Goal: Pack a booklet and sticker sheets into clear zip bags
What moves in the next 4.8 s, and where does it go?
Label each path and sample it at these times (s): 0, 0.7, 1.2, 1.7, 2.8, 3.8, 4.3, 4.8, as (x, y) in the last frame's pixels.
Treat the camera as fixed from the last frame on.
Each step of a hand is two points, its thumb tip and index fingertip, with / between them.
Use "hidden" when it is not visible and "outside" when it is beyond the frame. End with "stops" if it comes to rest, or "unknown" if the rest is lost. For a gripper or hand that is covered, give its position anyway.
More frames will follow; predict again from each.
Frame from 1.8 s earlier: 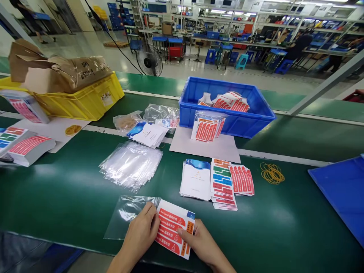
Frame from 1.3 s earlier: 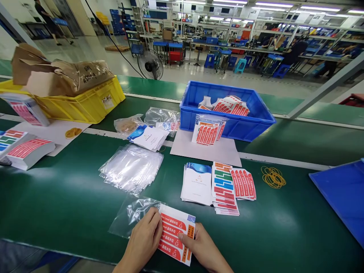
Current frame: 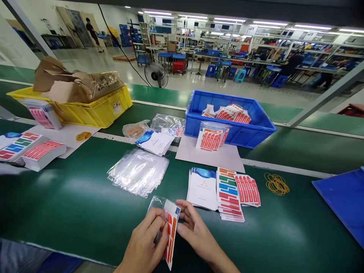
booklet and sticker sheet set: (169, 231) (169, 233) (172, 234) (177, 235) (207, 138) stops
clear zip bag: (161, 224) (171, 232) (172, 231) (178, 231) (207, 137) stops
white and blue booklet: (202, 188) (202, 188) (202, 188) (202, 188) (201, 189) (175, 198) (178, 204) (176, 196)
multicolored sticker sheet: (229, 193) (229, 193) (229, 193) (229, 193) (229, 193) (230, 190) (177, 200) (173, 195)
left hand: (165, 225)/(165, 234) (179, 211)/(181, 204) (176, 204)/(171, 210) (182, 215)/(176, 220) (172, 183)/(179, 184) (178, 194)/(173, 187) (179, 201)/(174, 188) (176, 200)/(169, 186)
right hand: (178, 227)/(178, 204) (185, 208)/(185, 211) (187, 209)/(187, 211) (184, 216)/(183, 218) (202, 210)/(196, 195) (232, 170)/(231, 169) (194, 183)/(195, 169) (253, 215)/(251, 196)

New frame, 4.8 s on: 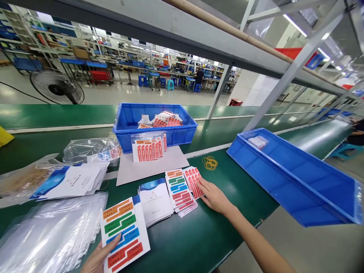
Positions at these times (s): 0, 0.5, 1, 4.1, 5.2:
white and blue booklet: (129, 234) (132, 232) (129, 252) hidden hidden
multicolored sticker sheet: (122, 235) (126, 235) (123, 258) hidden hidden
red sticker sheet: (195, 182) (205, 189) (118, 263) (110, 255) (126, 261)
clear zip bag: (51, 237) (51, 237) (51, 237) hidden outside
left hand: (124, 240)/(114, 228) (129, 236)/(123, 223) (121, 268)/(123, 236) unknown
right hand: (201, 198)/(196, 185) (210, 189)/(208, 191) (140, 249)/(146, 243) (121, 244)/(122, 241) (135, 253)/(136, 246)

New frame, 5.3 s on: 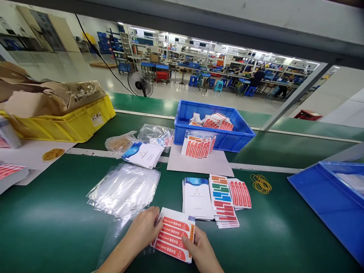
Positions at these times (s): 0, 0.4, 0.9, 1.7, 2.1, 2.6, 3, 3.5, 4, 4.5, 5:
red sticker sheet: (173, 235) (175, 236) (176, 235) (179, 233) (178, 236) (172, 229) (173, 227) (175, 224) (161, 241) (167, 245) (171, 257)
clear zip bag: (122, 235) (124, 234) (136, 222) (139, 221) (147, 217) (159, 214) (168, 220) (170, 218) (168, 241) (168, 239) (172, 252)
left hand: (159, 217)/(157, 225) (154, 221)/(155, 228) (162, 217)/(161, 221) (164, 217)/(164, 221) (166, 223)/(168, 226) (169, 229)/(168, 238) (172, 225)/(169, 236) (179, 226)/(180, 233) (175, 223)/(178, 202) (171, 213)/(169, 218) (177, 222)/(171, 230)
right hand: (182, 234)/(179, 228) (182, 237)/(180, 229) (186, 238)/(182, 229) (188, 232)/(184, 227) (185, 234)/(182, 233) (183, 236)/(178, 226) (187, 222)/(183, 207) (194, 215)/(184, 208) (181, 234)/(180, 234) (189, 217)/(190, 223) (186, 222)/(187, 227)

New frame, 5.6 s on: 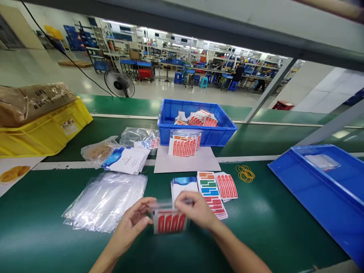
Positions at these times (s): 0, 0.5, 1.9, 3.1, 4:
red sticker sheet: (171, 222) (186, 147) stops
clear zip bag: (170, 218) (184, 145) stops
white and blue booklet: (185, 189) (184, 199) (164, 213) (174, 226) (177, 224)
multicolored sticker sheet: (210, 191) (210, 191) (216, 195) (168, 224) (168, 222)
red sticker sheet: (226, 187) (226, 187) (226, 187) (227, 182) (171, 220)
left hand: (152, 214)/(157, 204) (150, 204)/(154, 202) (160, 207)/(160, 197) (168, 225)/(164, 213) (162, 217)/(169, 215)
right hand: (175, 200)/(176, 205) (177, 206)/(175, 174) (211, 178)/(214, 180) (237, 197)/(229, 191) (177, 249)/(176, 244)

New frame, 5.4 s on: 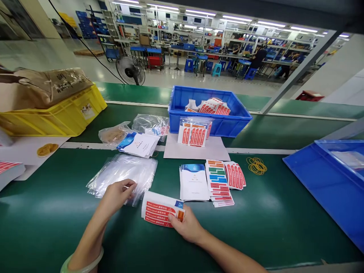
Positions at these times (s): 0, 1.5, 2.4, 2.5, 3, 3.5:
red sticker sheet: (162, 211) (162, 214) (185, 216) (189, 220) (188, 242) (187, 241)
clear zip bag: (124, 177) (152, 187) (133, 220) (129, 227) (140, 235) (142, 235)
left hand: (138, 185)/(137, 188) (155, 202)/(153, 209) unknown
right hand: (170, 215)/(167, 206) (169, 208)/(165, 212) (192, 225)/(186, 226) (198, 226)/(190, 224) (197, 242)/(187, 241) (198, 241)/(186, 236)

